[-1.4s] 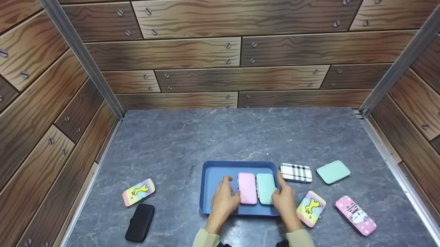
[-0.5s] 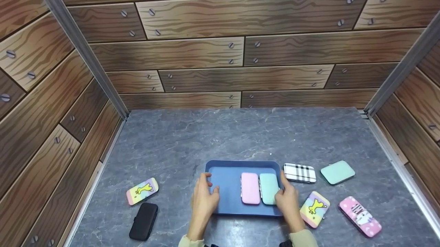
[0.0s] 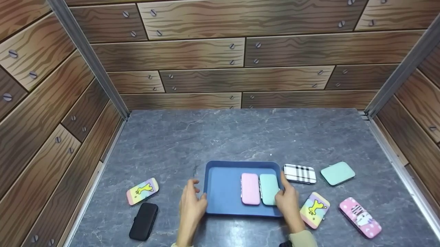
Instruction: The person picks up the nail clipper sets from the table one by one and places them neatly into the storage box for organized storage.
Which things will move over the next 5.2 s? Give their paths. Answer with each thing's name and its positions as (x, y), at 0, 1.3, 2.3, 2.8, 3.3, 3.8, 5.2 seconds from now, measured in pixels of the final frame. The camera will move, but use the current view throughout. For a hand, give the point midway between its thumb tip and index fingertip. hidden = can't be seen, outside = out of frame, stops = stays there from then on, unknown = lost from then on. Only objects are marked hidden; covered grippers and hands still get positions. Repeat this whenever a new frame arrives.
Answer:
black nail clipper case: (144, 222) (144, 222) (144, 222) (144, 222) (147, 216) (148, 217) (155, 218)
left hand: (209, 189) (158, 211) (151, 219) (151, 218) (150, 218) (152, 217) (155, 215)

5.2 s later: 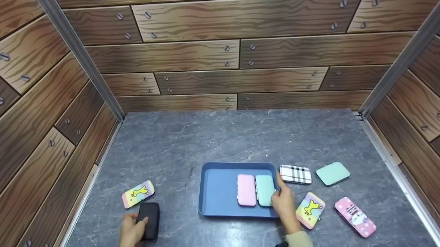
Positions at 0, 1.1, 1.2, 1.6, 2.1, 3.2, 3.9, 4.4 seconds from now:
black nail clipper case: (148, 221) (168, 211) (169, 210) (175, 205) (179, 200) (200, 189) (213, 187) (220, 187)
left hand: (151, 218) (170, 207) (171, 207) (176, 201) (182, 196) (202, 187) (214, 184) (221, 185)

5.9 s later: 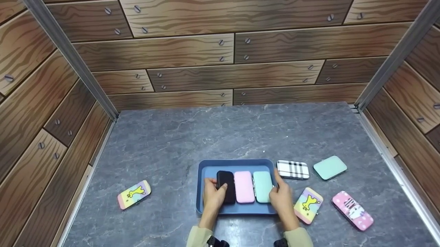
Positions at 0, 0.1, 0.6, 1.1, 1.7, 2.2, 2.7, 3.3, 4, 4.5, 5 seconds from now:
left hand: (227, 184) (228, 184) (227, 185) (227, 185) (227, 185) (227, 183) (228, 183) (219, 181) (203, 182) (189, 186) (170, 192)

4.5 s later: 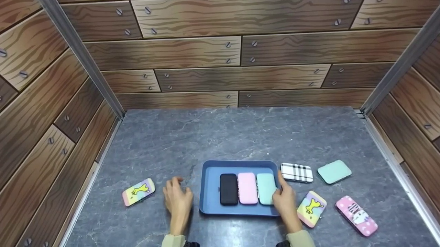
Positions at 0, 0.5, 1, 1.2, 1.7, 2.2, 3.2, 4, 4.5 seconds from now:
left hand: (192, 186) (174, 191) (161, 194) (153, 191) (148, 191) (145, 189) (146, 190) (146, 197) (148, 197)

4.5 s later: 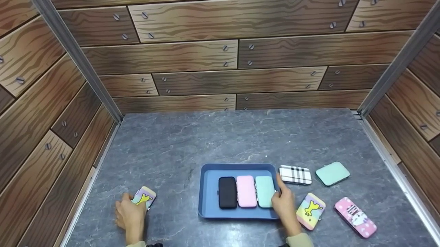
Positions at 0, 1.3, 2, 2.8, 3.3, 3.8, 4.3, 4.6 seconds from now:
pastel giraffe nail clipper case: (142, 200) (144, 193) (157, 191) (171, 190) (178, 190) (187, 190) (194, 190) (197, 190)
left hand: (146, 202) (147, 194) (160, 191) (173, 189) (180, 189) (189, 190) (196, 190) (200, 190)

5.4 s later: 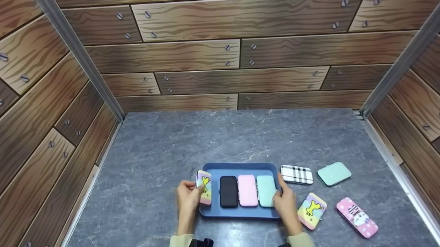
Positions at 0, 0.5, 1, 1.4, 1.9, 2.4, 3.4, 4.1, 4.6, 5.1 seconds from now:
left hand: (206, 187) (212, 186) (215, 186) (216, 186) (216, 187) (217, 186) (214, 189) (211, 186) stops

